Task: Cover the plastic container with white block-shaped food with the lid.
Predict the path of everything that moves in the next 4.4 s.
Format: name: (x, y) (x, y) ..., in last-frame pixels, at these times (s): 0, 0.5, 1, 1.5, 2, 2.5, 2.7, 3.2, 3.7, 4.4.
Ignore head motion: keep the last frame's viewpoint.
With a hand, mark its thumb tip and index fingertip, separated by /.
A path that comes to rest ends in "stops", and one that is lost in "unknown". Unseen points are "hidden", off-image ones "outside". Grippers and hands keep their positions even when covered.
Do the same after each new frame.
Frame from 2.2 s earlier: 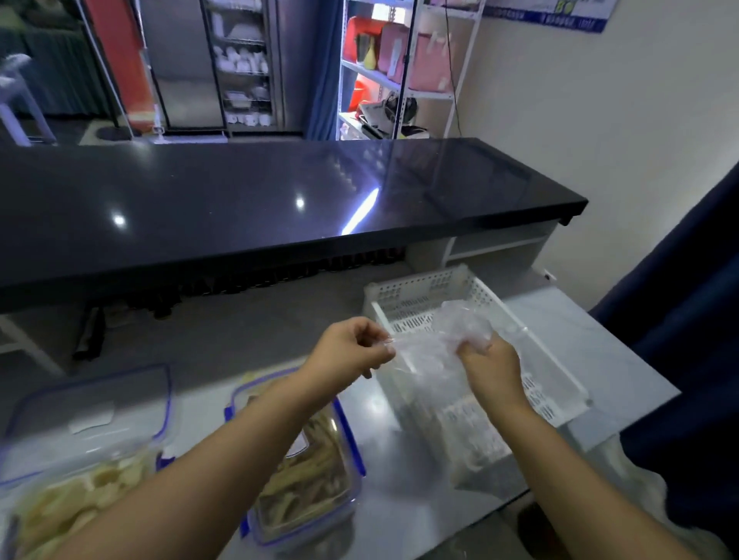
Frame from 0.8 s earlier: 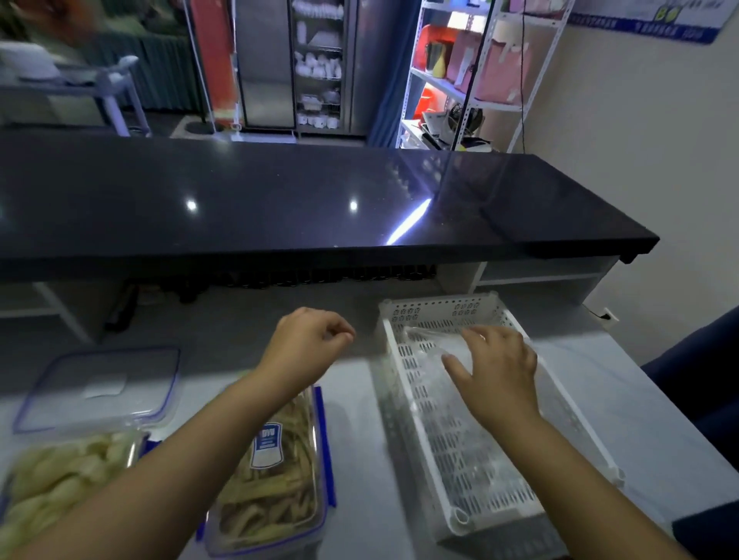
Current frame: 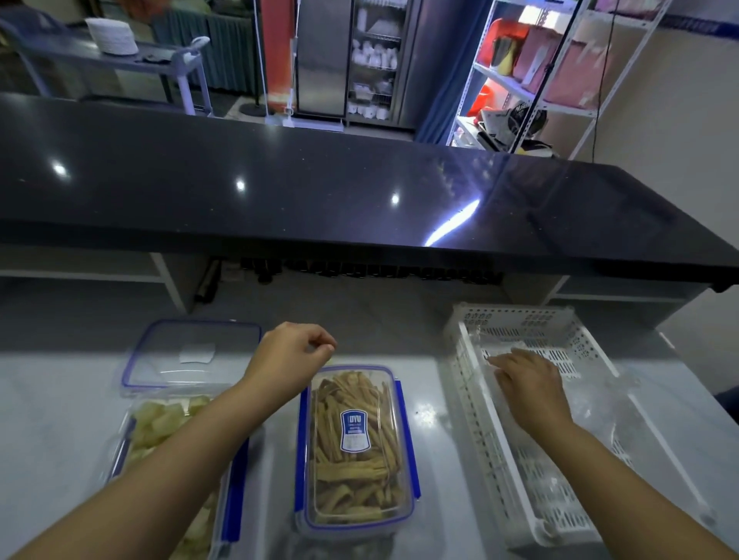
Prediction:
clear lid with blue rim: (194, 354) (194, 354) (194, 354) (194, 354) (194, 354) (205, 353) (208, 355) (193, 319) (172, 368) (182, 454)
left hand: (330, 341)/(337, 343) (287, 330)/(295, 332) (222, 340)/(233, 341) (149, 359)/(157, 359) (117, 379)/(130, 365) (119, 380)/(115, 363) (108, 375)/(111, 354) (74, 347)/(82, 324) (90, 378)/(102, 352) (91, 499)/(108, 445)
right hand: (503, 375)/(492, 363) (472, 341)/(460, 334) (319, 344)/(316, 331) (301, 345)/(306, 338) (177, 398)/(183, 380) (242, 365)/(240, 369) (248, 359)/(254, 351) (231, 321)/(224, 316) (136, 465)/(135, 445) (136, 552)/(148, 532)

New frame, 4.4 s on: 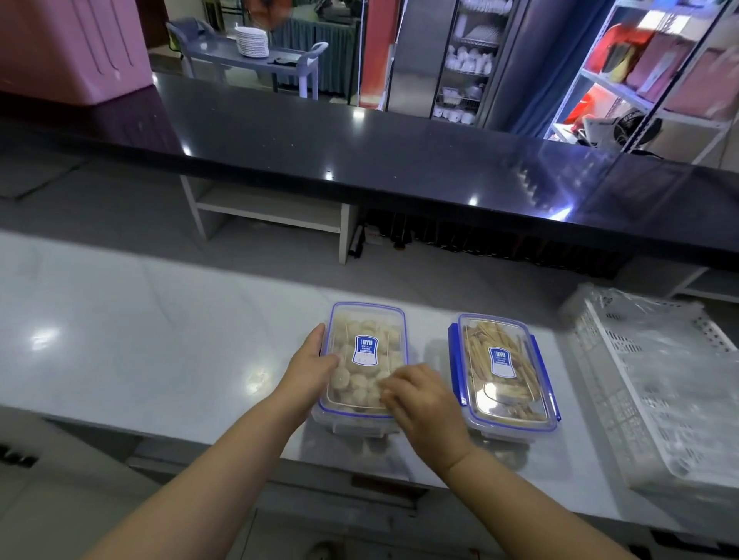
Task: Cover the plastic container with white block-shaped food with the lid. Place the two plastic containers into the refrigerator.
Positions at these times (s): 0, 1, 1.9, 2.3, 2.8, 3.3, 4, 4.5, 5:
clear lid with blue rim: (365, 357) (363, 355) (362, 354) (362, 354) (377, 343) (528, 320) outside outside hidden
plastic container of white food blocks: (363, 381) (363, 381) (363, 381) (362, 373) (372, 361) (512, 340) outside outside outside
left hand: (332, 361)/(345, 328) (335, 352)/(324, 343) (332, 349)/(334, 341) (329, 352)/(330, 349) (341, 346)/(342, 355) (492, 315)/(486, 297) outside outside outside
right hand: (380, 391)/(381, 384) (395, 358)/(411, 344) (394, 357)/(395, 346) (394, 357)/(393, 348) (407, 357)/(405, 355) (560, 352)/(552, 363) outside unknown

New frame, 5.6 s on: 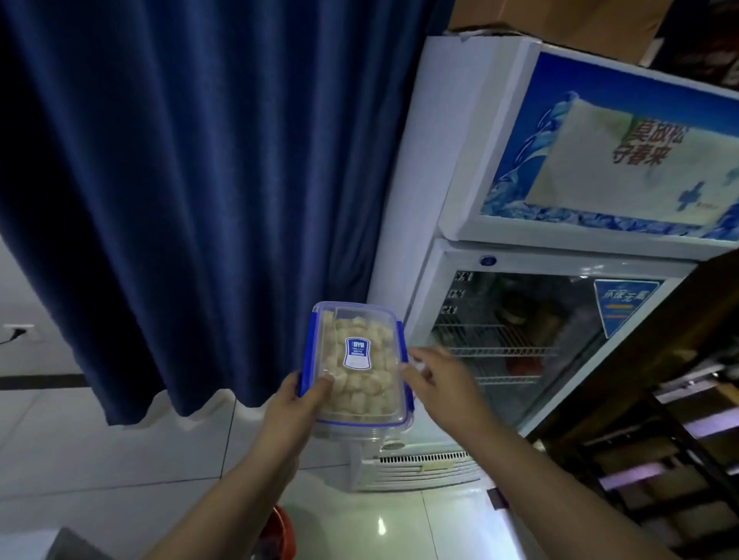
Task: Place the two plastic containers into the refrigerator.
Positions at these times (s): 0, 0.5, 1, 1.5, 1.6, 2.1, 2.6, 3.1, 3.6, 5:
clear lid with blue rim: (358, 359) (350, 332) (355, 344) (444, 402) (479, 419) (705, 523) outside (574, 397) (503, 331) (465, 299)
plastic container of white food blocks: (358, 376) (351, 348) (355, 360) (439, 419) (472, 437) (685, 539) outside (568, 411) (501, 341) (466, 309)
glass refrigerator door: (525, 346) (498, 350) (513, 358) (549, 426) (572, 444) (673, 503) (723, 500) (636, 383) stops
left hand: (327, 374)/(323, 372) (322, 352)/(318, 348) (325, 362)/(323, 355) (408, 409)/(410, 408) (439, 424)/(442, 424) (639, 514)/(633, 506) (705, 532)/(708, 526) (542, 402)/(530, 401) (489, 348)/(481, 348) (457, 337)/(455, 330)
right hand: (402, 367)/(401, 364) (434, 275)/(428, 270) (445, 302)/(442, 303) (560, 409)/(552, 409) (612, 434)/(603, 424) outside outside (602, 439)/(596, 437) (520, 358)/(522, 361) (484, 334)/(480, 332)

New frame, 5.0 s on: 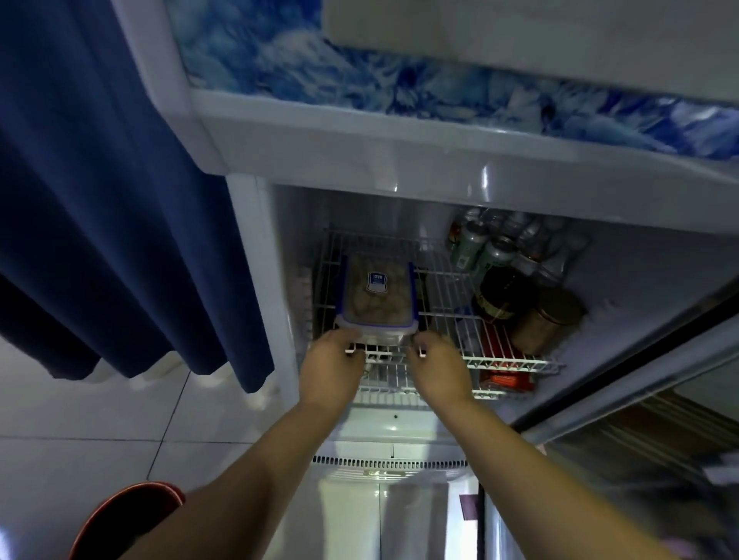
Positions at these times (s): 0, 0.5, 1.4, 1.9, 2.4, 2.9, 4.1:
plastic container of white food blocks: (378, 304) (377, 322) stops
left hand: (355, 350)/(359, 336) (220, 423)/(241, 401) unknown
right hand: (411, 347)/(410, 341) (350, 423)/(355, 410) unknown

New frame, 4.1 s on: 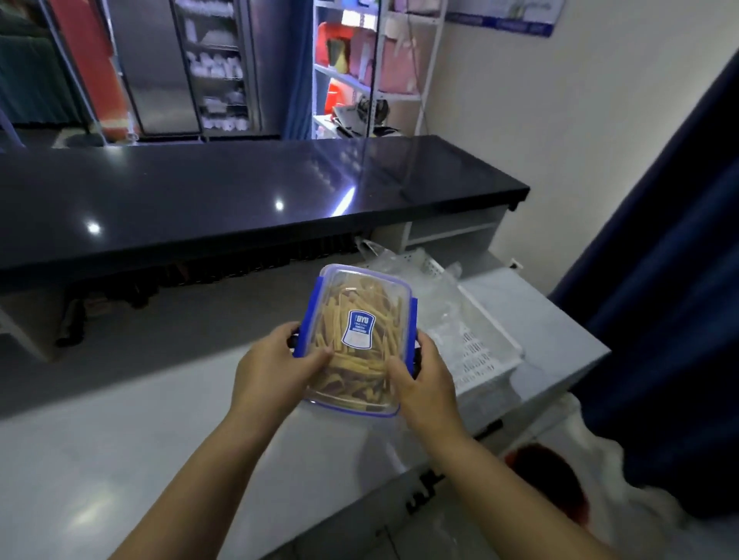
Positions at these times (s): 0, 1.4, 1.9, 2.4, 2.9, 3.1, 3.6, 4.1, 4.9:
lidded plastic container of tan sticks: (359, 339) outside outside outside outside outside stops
left hand: (330, 345)/(309, 320) outside outside outside outside outside outside outside unknown
right hand: (386, 356)/(390, 336) outside outside outside outside outside outside outside unknown

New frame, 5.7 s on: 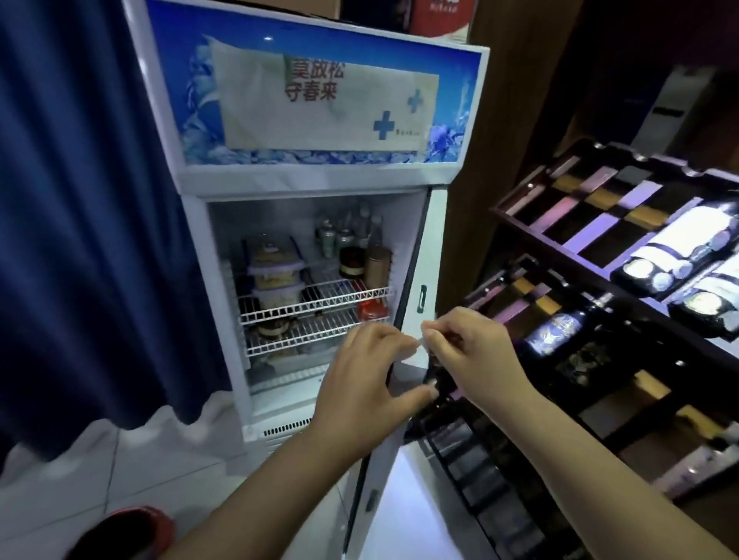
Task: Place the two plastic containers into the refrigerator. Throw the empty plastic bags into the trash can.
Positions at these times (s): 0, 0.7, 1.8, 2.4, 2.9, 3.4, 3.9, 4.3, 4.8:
glass refrigerator door: (401, 369) (294, 288) (306, 235) (234, 261) hidden hidden hidden hidden hidden
left hand: (436, 389)/(422, 345) (196, 254)/(195, 235) (183, 218)/(179, 224) outside unknown
right hand: (426, 334)/(426, 337) (230, 246)/(226, 223) (227, 232)/(227, 240) (101, 335)/(99, 330) outside unknown

